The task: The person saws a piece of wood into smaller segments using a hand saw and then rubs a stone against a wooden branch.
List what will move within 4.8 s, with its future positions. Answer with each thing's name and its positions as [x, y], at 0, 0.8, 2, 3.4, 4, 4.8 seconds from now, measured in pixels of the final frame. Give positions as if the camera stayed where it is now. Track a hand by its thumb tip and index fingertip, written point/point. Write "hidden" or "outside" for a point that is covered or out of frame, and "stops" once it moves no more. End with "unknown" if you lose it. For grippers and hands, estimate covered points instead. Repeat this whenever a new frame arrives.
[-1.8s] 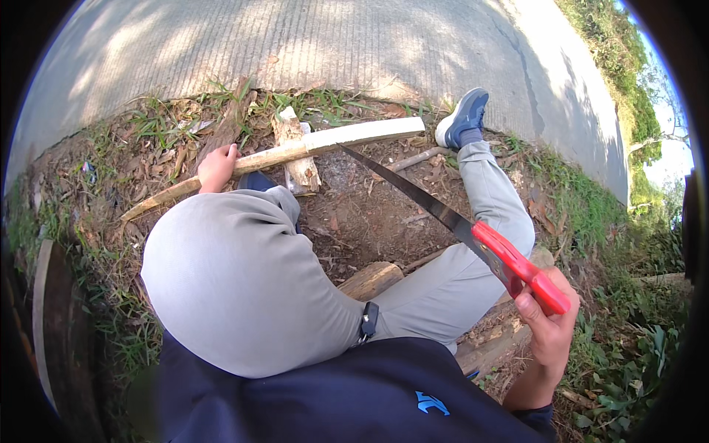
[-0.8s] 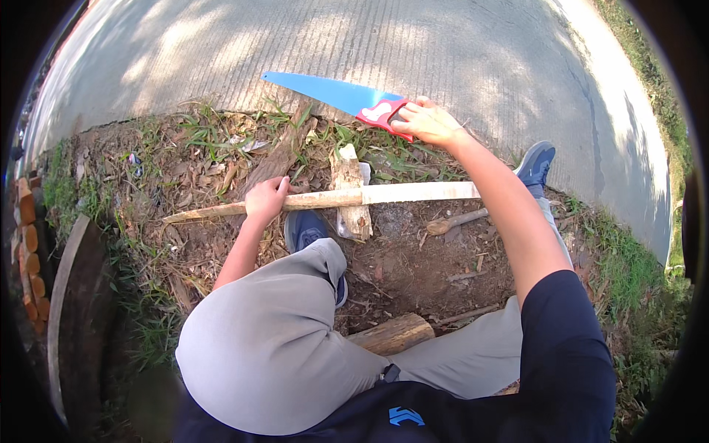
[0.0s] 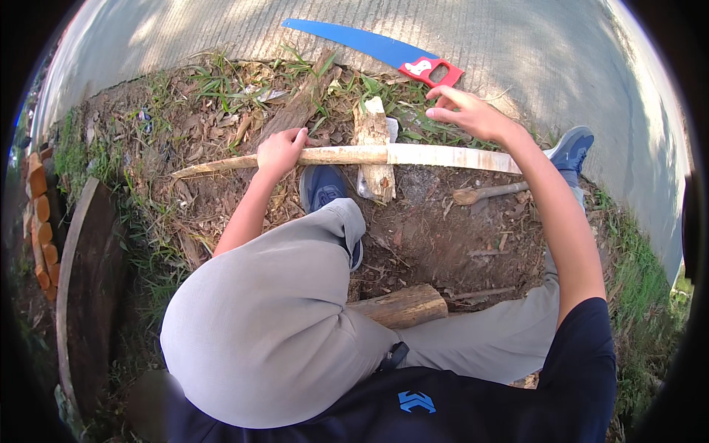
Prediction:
long curved, partly hewn wooden branch: [348, 155] [375, 166] [378, 148] stops
left hand: [305, 131]/[302, 143] [331, 139]/[326, 153] [329, 136]/[323, 144] [215, 271]/[211, 265] [230, 150]/[229, 143] [212, 198]/[213, 193]
right hand: [432, 120]/[433, 98] [482, 185]/[475, 165] [477, 162]/[472, 141] [483, 153]/[474, 135] [488, 163]/[480, 141] [492, 156]/[481, 140]

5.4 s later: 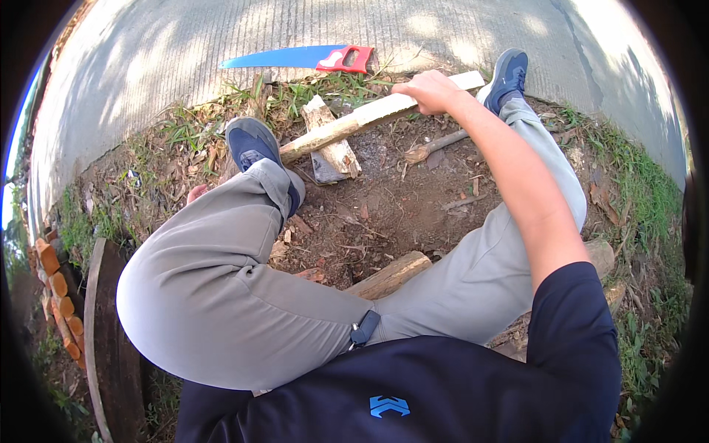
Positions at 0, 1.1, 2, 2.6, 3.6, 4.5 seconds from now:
hand saw with red handle and blue blade: [305, 56] [305, 56] [300, 56] outside [339, 152] [367, 173]
left hand: [207, 189]/[207, 185] [353, 129]/[356, 104] [343, 139]/[344, 119] [334, 139]/[335, 118] [344, 139]/[354, 118] [343, 135]/[361, 120]
right hand: [420, 101]/[401, 92] [417, 114]/[401, 90] [351, 71]/[351, 62] [356, 52]/[363, 52] [381, 202]/[393, 218] [389, 226]/[397, 237]

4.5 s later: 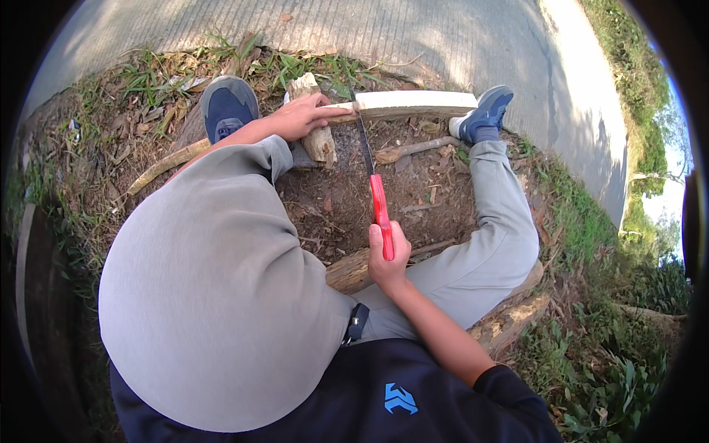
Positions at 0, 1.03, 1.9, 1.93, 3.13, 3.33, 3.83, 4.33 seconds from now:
hand saw with red handle and blue blade: [373, 172] [373, 179] [372, 160] [371, 163] [392, 146] [398, 150] [379, 178] [372, 183]
left hand: [323, 122]/[347, 111] [319, 122]/[343, 110] [324, 121]/[340, 104] [325, 122]/[340, 104] [321, 123]/[332, 102] stops
right hand: [371, 225]/[376, 236] [369, 227]/[373, 236] [369, 211]/[374, 223] [371, 218]/[376, 231] [399, 198]/[395, 207] [405, 209]/[405, 220] [380, 232]/[386, 240] [366, 238]/[372, 239]

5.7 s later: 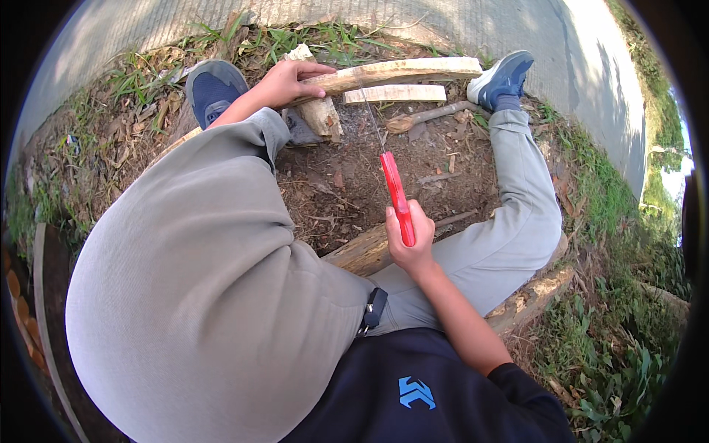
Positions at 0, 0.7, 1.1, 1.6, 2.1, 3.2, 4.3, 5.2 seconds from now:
hand saw with red handle and blue blade: [383, 151] [382, 153] [384, 157] [387, 174] [384, 127] [400, 175] [389, 140] [387, 131]
right hand: [386, 210]/[396, 219] [388, 206]/[394, 218] [387, 209]/[390, 218] [384, 227]/[389, 233] [392, 194]/[396, 205] [402, 231]/[405, 239] [401, 208]/[403, 221] [399, 194]/[404, 207]

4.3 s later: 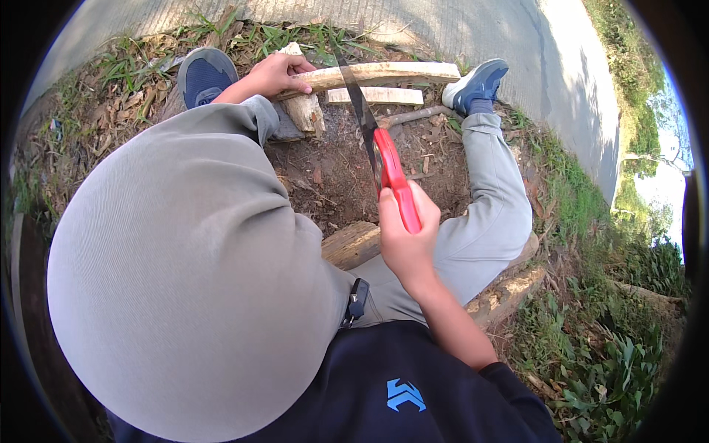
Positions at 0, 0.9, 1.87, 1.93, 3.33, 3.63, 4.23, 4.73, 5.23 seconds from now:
hand saw with red handle and blue blade: [374, 131] [373, 123] [392, 170] [379, 162] [357, 120] [351, 109] [374, 172] [382, 172] [365, 127]
right hand: [384, 195]/[386, 206] [382, 182]/[386, 194] [389, 229]/[393, 237] [379, 213]/[384, 221] [358, 182]/[363, 187] [350, 172]/[356, 178] [377, 229]/[381, 230] [380, 223]/[383, 225] [365, 190]/[371, 197]

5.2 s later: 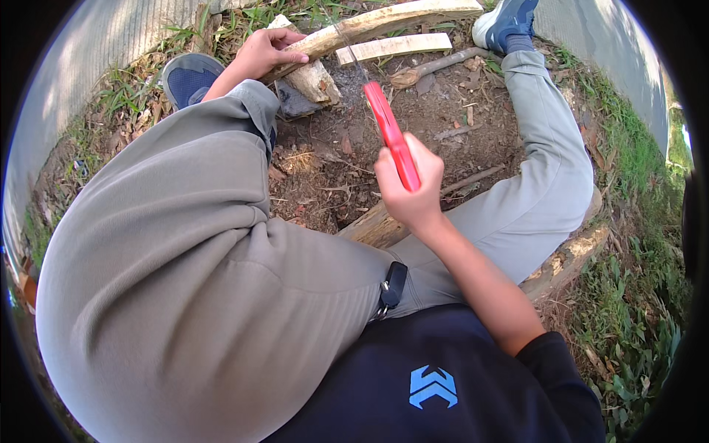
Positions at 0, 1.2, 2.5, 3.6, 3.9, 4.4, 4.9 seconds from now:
hand saw with red handle and blue blade: [370, 86] [368, 101] [379, 111] [476, 171] [460, 191] [461, 126] [441, 117]
left hand: [305, 59]/[303, 39] [302, 59]/[298, 40] [148, 132]/[145, 129] unknown
right hand: [386, 161]/[394, 167] [382, 173]/[390, 180] [395, 187]/[407, 182] [460, 225]/[464, 234] [460, 249]/[459, 257] [453, 201]/[453, 211] [469, 193]/[466, 209]

